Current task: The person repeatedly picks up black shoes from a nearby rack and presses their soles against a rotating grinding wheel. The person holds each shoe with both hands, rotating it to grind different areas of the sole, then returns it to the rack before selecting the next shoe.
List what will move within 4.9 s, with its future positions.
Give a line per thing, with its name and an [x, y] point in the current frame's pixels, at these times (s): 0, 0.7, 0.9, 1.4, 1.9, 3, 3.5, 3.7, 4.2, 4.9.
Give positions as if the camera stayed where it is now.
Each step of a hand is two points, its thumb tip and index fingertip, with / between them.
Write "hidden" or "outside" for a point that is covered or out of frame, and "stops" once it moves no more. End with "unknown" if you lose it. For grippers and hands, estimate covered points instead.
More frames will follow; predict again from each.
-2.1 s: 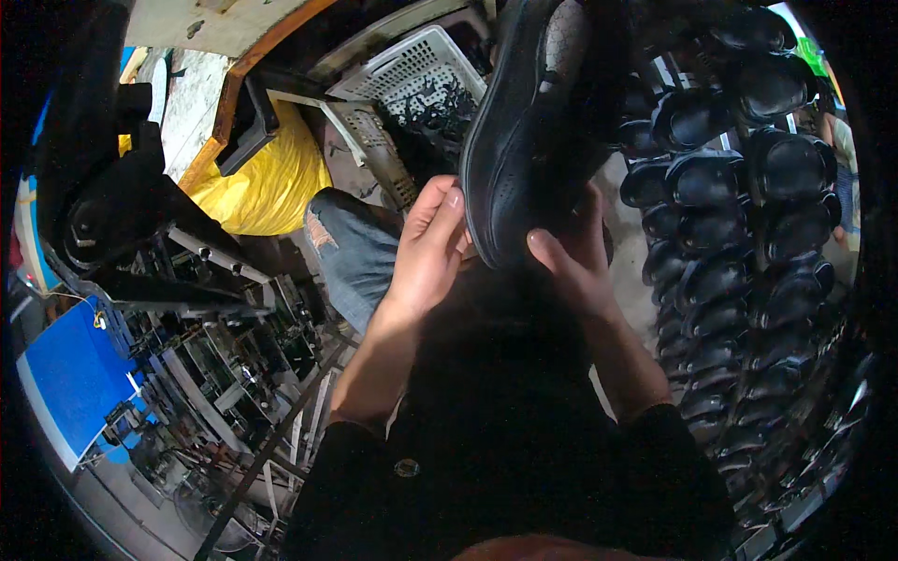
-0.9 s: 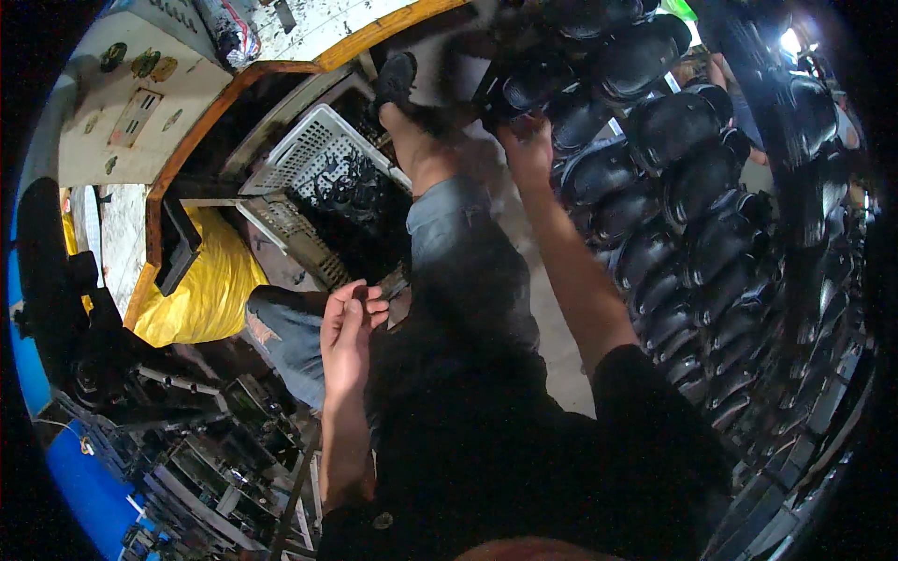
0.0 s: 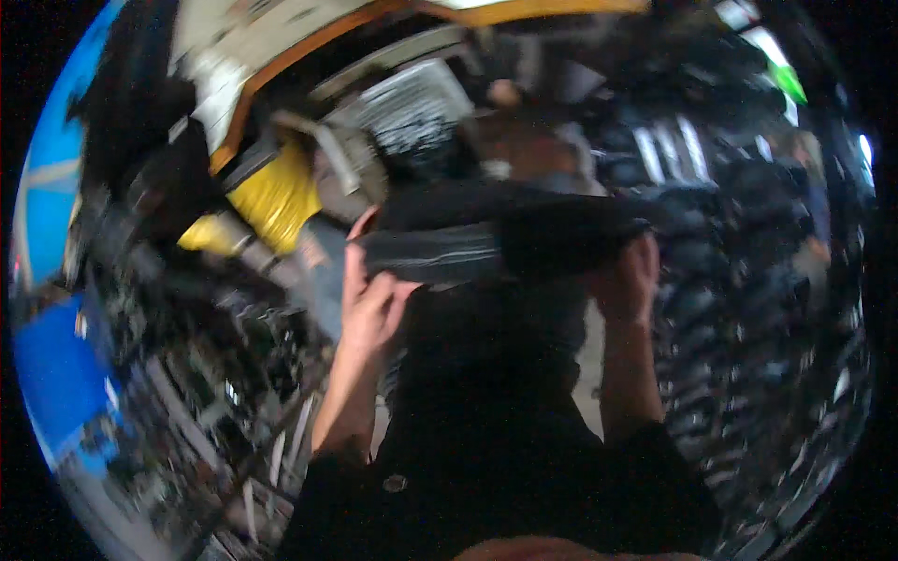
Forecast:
black leather shoe: [498, 236] [505, 217] [507, 208] [519, 210] [447, 195] [457, 217] [314, 244] [295, 251] [353, 253] [422, 230]
left hand: [396, 273]/[374, 215] [406, 316]/[333, 224] [391, 305]/[334, 219] [385, 311]/[327, 214] [300, 304]/[287, 223] [307, 312]/[282, 231] [255, 309]/[214, 265] [238, 306]/[181, 283] [352, 294]/[316, 234] [342, 315]/[321, 229]
right hand: [621, 244]/[614, 208] [683, 207]/[682, 166] [691, 192]/[691, 151] [709, 218]/[709, 162] [618, 217]/[645, 93] [626, 263]/[663, 121] [427, 267]/[445, 156] [386, 287]/[395, 179] [357, 291]/[356, 192] [478, 266]/[477, 163]

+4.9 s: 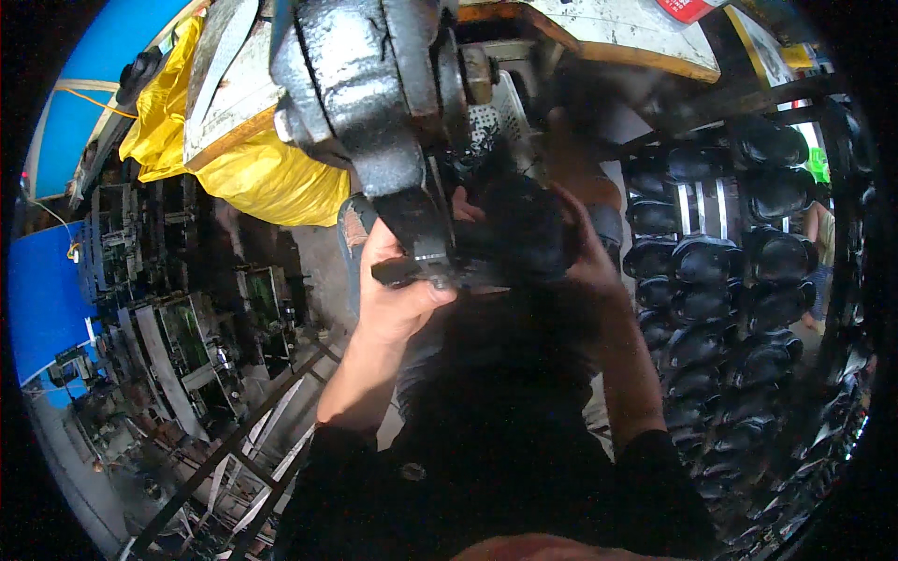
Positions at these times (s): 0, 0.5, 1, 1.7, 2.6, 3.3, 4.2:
black leather shoe: [512, 236] [563, 217] [553, 215] [592, 217] [420, 236] [469, 249] [557, 221]
left hand: [456, 303]/[433, 210] [434, 277]/[418, 197] [455, 281]/[434, 212] [447, 274]/[440, 204] [283, 268]/[282, 243] [459, 287]/[423, 185] [482, 298]/[446, 230]
right hand: [544, 280]/[554, 183] [638, 253]/[665, 153] [655, 247]/[693, 154] [663, 252]/[706, 171] [509, 283]/[542, 165] [475, 305]/[474, 173] [637, 262]/[670, 184]

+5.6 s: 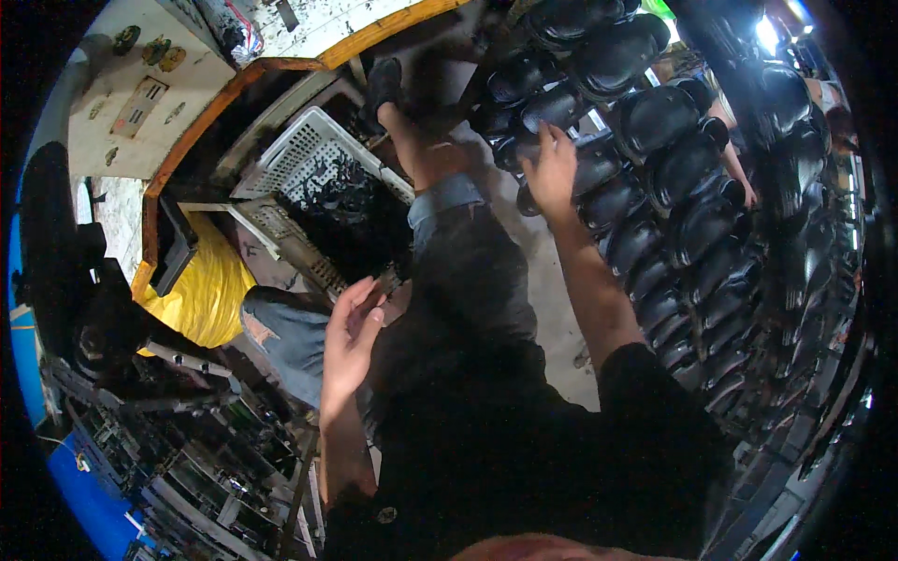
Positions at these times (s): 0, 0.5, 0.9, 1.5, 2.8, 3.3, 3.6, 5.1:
black leather shoe: [596, 164] [602, 166] [451, 252] [385, 248] [243, 326] [261, 338] [279, 312] [307, 275]
left hand: [380, 312]/[371, 281] [392, 303]/[385, 272] [349, 314]/[335, 264] [335, 380]/[244, 294] [263, 404]/[171, 365] [277, 357]/[235, 329] [284, 365]/[239, 332] [247, 363]/[230, 302]
right hand: [530, 159]/[548, 125] [593, 185]/[616, 167] [537, 248]/[541, 214] [552, 175]/[531, 147] [310, 340]/[273, 261] [294, 349]/[251, 285] [329, 337]/[278, 234] [503, 64]/[459, 26]

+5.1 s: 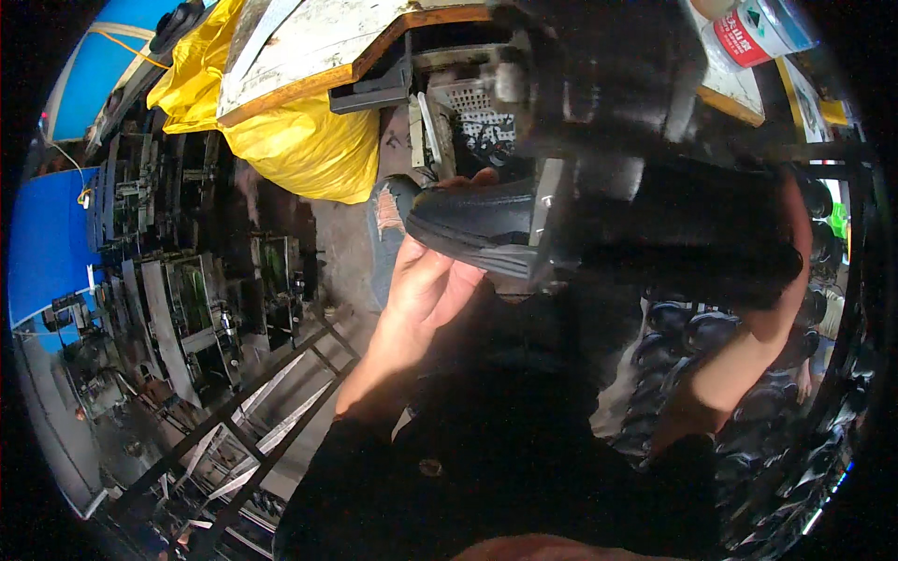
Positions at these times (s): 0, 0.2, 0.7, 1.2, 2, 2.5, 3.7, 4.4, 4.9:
black leather shoe: [596, 231] [570, 228] [465, 223] [535, 248] [539, 225] [540, 230] [587, 241] [551, 226] [504, 226]
left hand: [447, 249]/[456, 178] [406, 245]/[428, 184] [318, 260]/[261, 209] [498, 293]/[515, 167] [520, 305]/[481, 196] [546, 305]/[514, 202] [518, 286]/[494, 210] [484, 265]/[452, 205] [498, 265]/[462, 204]
right hand: [795, 232]/[772, 170] [771, 244]/[757, 174] [545, 309]/[623, 169] [530, 304]/[573, 173] [571, 271]/[579, 219] [561, 280]/[569, 238] [654, 285]/[673, 243] [626, 263]/[643, 190] [544, 249]/[551, 206]

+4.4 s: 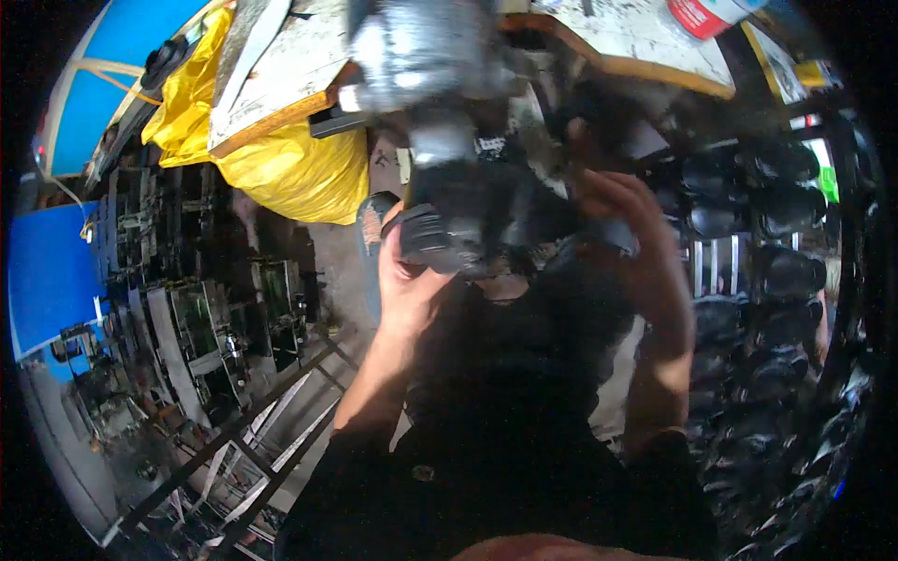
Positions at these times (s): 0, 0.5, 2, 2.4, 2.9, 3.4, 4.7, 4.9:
black leather shoe: [512, 222] [470, 228] [513, 276] [478, 254] [491, 261] [487, 261] [542, 251] [565, 239]
left hand: [454, 266]/[420, 214] [472, 266]/[431, 212] [485, 276]/[435, 207] [492, 291]/[441, 198] [503, 292]/[449, 201] [503, 294]/[452, 205] [491, 272]/[399, 211] [532, 290]/[454, 201]
right hand: [594, 248]/[595, 173] [509, 244]/[510, 203] [560, 258]/[564, 216] [499, 273]/[518, 254] [524, 230]/[533, 223] [507, 265]/[504, 248] [648, 258]/[614, 223] [704, 240]/[676, 200]

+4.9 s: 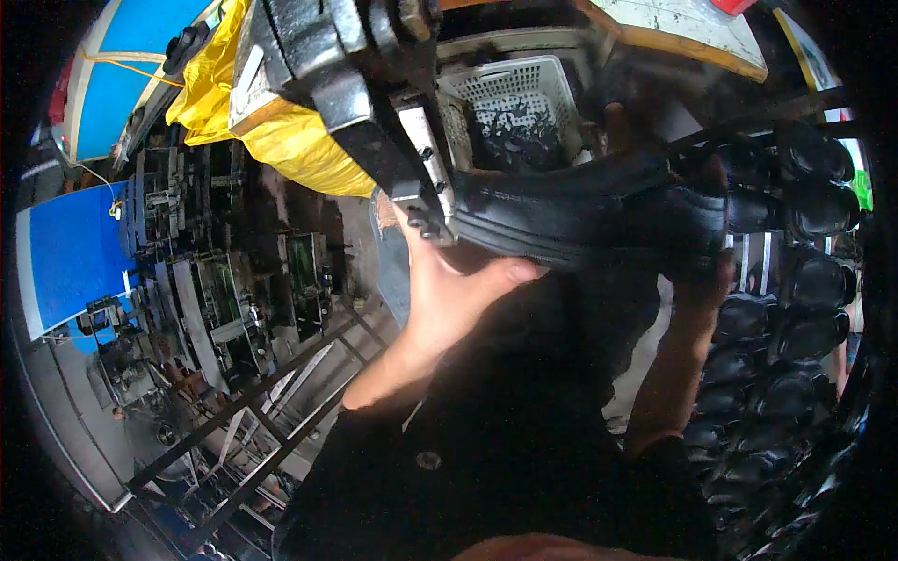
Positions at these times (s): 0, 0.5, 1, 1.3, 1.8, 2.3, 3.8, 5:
black leather shoe: [582, 217] [615, 193] [547, 183] [478, 247] [464, 253] [499, 247] [487, 195] [462, 244]
left hand: [533, 268]/[462, 171] [541, 262]/[464, 159] [442, 221]/[402, 168] [446, 219]/[503, 196] [446, 260]/[495, 246] [452, 264]/[492, 239] [382, 233]/[318, 182] [405, 248]/[389, 202]
right hand: [734, 234]/[708, 188] [827, 199]/[770, 129] [734, 195]/[713, 115] [528, 351]/[540, 279] [583, 273]/[583, 222] [562, 253]/[564, 198] [612, 243]/[629, 127] [483, 241]/[488, 181]

